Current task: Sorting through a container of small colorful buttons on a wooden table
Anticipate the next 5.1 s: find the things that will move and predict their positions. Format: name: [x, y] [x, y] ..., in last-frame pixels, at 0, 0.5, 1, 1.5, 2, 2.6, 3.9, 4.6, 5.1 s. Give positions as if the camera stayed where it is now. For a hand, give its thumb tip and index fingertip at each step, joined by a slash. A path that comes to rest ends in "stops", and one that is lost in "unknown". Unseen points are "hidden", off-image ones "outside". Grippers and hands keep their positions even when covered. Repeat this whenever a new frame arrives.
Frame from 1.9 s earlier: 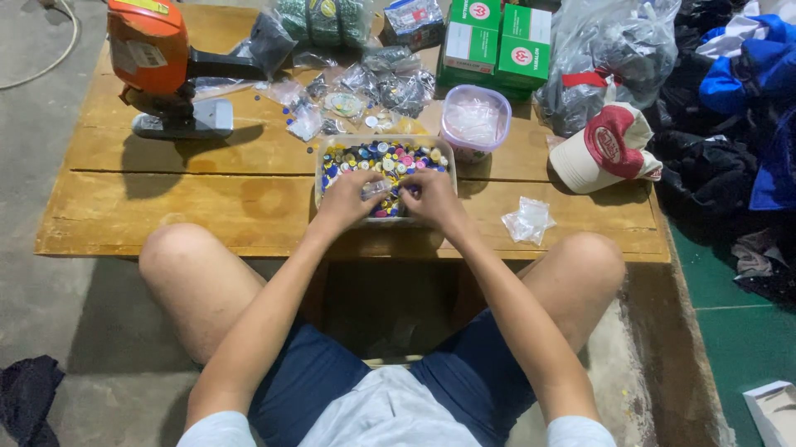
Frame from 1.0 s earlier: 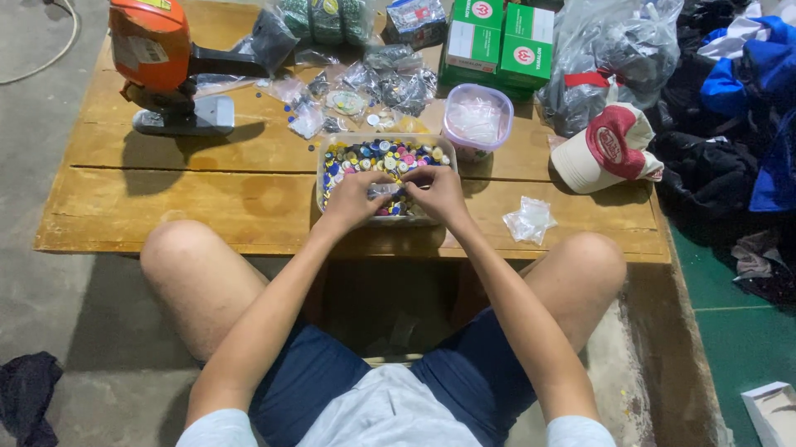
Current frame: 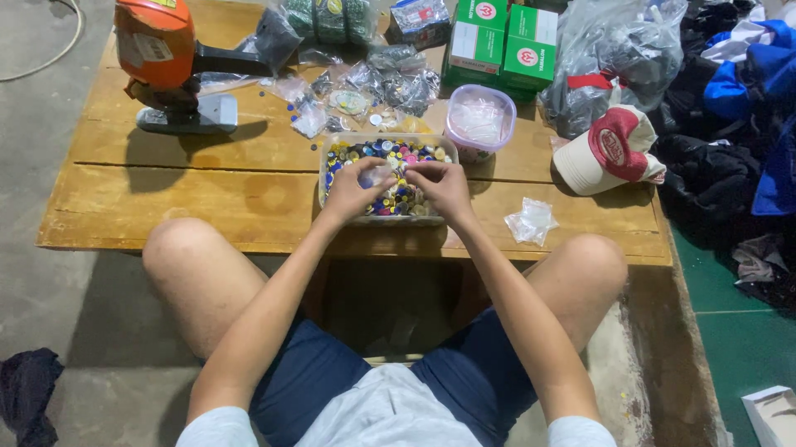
small clear plastic bag of blue buttons: [374, 178] [384, 189] [368, 175] [360, 170] [375, 188] [374, 180] [347, 171] [358, 174] [353, 175]
left hand: [396, 184]/[388, 165] [396, 199]/[397, 173] [392, 171]/[391, 170] [385, 180]/[374, 158] [384, 199]/[384, 182] [394, 182]/[380, 165] [332, 132]/[366, 141] [369, 150]/[364, 151] [343, 133]/[364, 152]
right hand: [404, 175]/[404, 163] [400, 188]/[388, 173] [402, 176]/[396, 166] [402, 197]/[397, 190] [402, 189]/[397, 181] [403, 182]/[400, 174] [392, 193]/[391, 188] [407, 191]/[410, 179] [397, 198]/[399, 194]

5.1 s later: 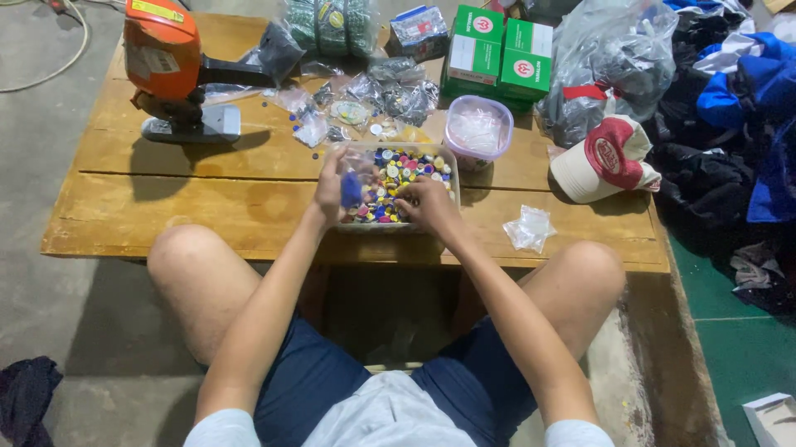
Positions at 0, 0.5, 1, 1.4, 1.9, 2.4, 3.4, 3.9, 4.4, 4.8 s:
small clear plastic bag of blue buttons: [354, 181] [376, 186] [380, 186] [371, 173] [369, 178] [361, 171] [382, 188] [382, 191] [375, 189] [385, 193]
left hand: [344, 141]/[365, 159] [385, 195]/[388, 164] [398, 199]/[397, 159] [392, 178]/[385, 164] [384, 184]/[373, 180] [379, 168]/[366, 166] [386, 204]/[387, 171] [388, 204]/[381, 181] [385, 203]/[376, 190] [392, 207]/[389, 186]
right hand: [397, 205]/[399, 200] [404, 179]/[404, 173] [404, 176]/[404, 170] [414, 171]/[412, 166] [406, 189]/[404, 187] [420, 185]/[413, 176] [402, 178]/[396, 174] [391, 182]/[394, 174] [426, 196]/[427, 189] [412, 191]/[405, 189]

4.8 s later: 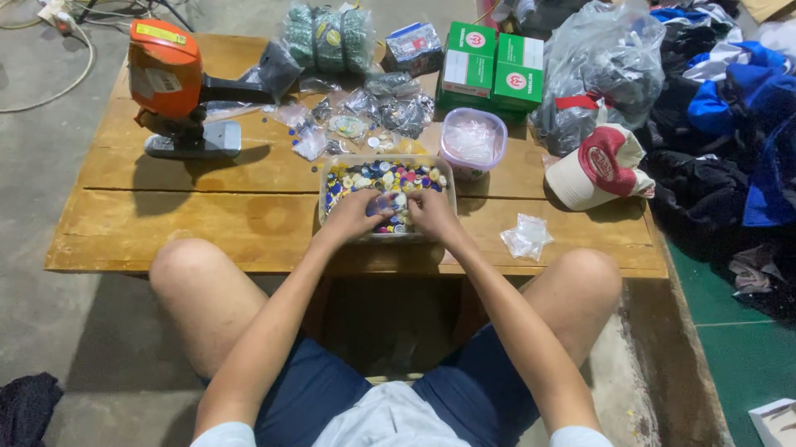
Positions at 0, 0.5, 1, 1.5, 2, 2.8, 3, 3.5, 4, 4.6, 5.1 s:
left hand: [387, 218]/[384, 197] [377, 211]/[378, 195] [382, 219]/[387, 203] [383, 220]/[386, 200] [379, 217]/[383, 194] [383, 224]/[387, 204] [385, 220]/[387, 196] [389, 222]/[385, 198] [385, 206]/[387, 192] [386, 198]/[387, 191] [390, 216]/[389, 191]
right hand: [407, 202]/[401, 201] [402, 201]/[396, 193] [400, 214]/[397, 205] [404, 211]/[403, 206] [402, 208]/[397, 201] [408, 215]/[406, 213] [404, 220]/[404, 217] [402, 216]/[400, 206] [393, 196]/[394, 189] [398, 190]/[398, 189] [406, 203]/[389, 188]

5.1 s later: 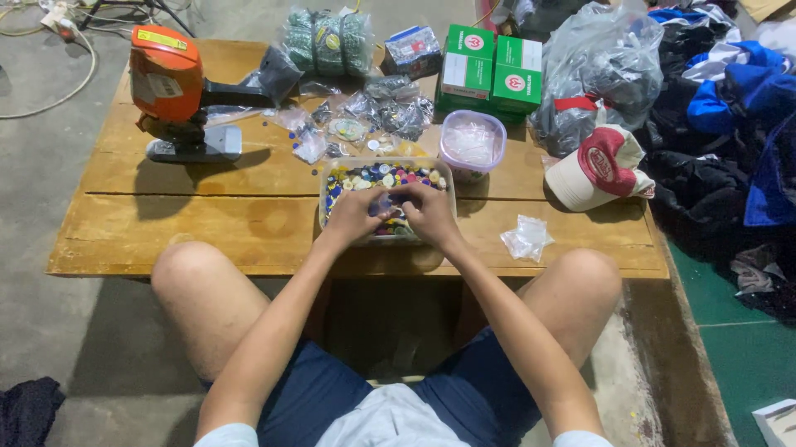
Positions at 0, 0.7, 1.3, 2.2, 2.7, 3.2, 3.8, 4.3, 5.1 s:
small clear plastic bag of blue buttons: [384, 206] [366, 195] [373, 192] [371, 203] [381, 207] [381, 209] [377, 208] [377, 208] [384, 211]
left hand: [391, 217]/[390, 192] [385, 195]/[366, 196] [395, 205]/[372, 198] [383, 212]/[382, 202] [388, 216]/[390, 203] [389, 216]/[393, 204] [384, 214]/[381, 202] [385, 212]/[386, 202] [384, 218]/[392, 206]
right hand: [407, 204]/[389, 188] [426, 187]/[424, 190] [404, 201]/[396, 192] [407, 214]/[405, 209] [404, 206]/[402, 202] [399, 208]/[396, 205] [408, 208]/[403, 196] [396, 211]/[391, 207] [405, 204]/[398, 193]

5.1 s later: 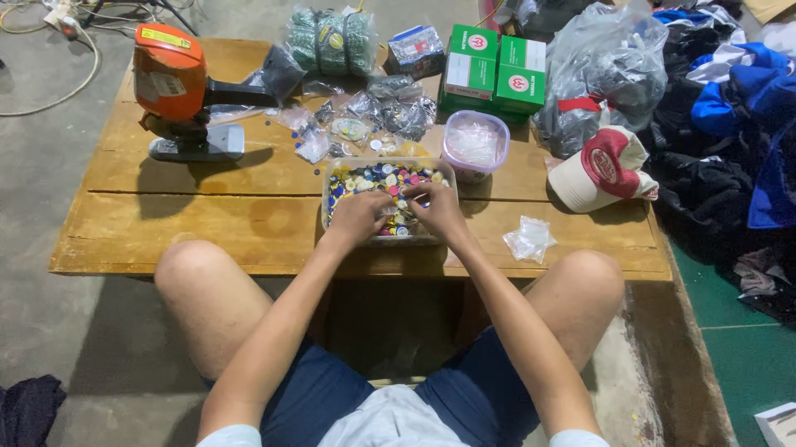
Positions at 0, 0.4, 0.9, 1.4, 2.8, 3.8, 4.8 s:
small clear plastic bag of blue buttons: [386, 211] [377, 203] [375, 201] [374, 196] [380, 206] [380, 198] [369, 221]
left hand: [386, 218]/[394, 206] [387, 204]/[396, 192] [391, 202]/[396, 193] [394, 200]/[392, 190] [398, 215]/[398, 189] [397, 204]/[393, 196] [376, 235]/[383, 218]
right hand: [407, 204]/[400, 193] [404, 202]/[396, 192] [396, 202]/[396, 192] [397, 195]/[395, 186] [394, 197]/[394, 187] [402, 192]/[398, 184] [404, 230]/[402, 223]

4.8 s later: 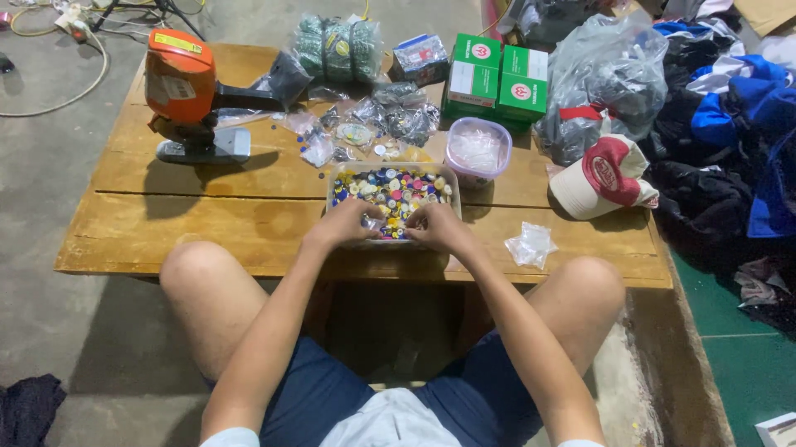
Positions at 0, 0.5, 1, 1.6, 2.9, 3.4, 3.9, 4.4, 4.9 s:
small clear plastic bag of blue buttons: [372, 223] [376, 218] [371, 208] [378, 219] [367, 205] [380, 220] [374, 206] [372, 204] [384, 206]
left hand: [379, 238]/[386, 221] [382, 224]/[390, 213] [378, 213]/[386, 203] [380, 229]/[391, 215] [384, 216]/[383, 205] [381, 225]/[391, 215] [393, 213]/[392, 204] [395, 207]/[391, 200] [398, 204]/[400, 193]
right hand: [407, 233]/[405, 227] [406, 220]/[405, 214] [408, 214]/[405, 203] [408, 215]/[400, 208] [406, 215]/[401, 206] [407, 217]/[401, 207] [402, 213]/[396, 202] stops

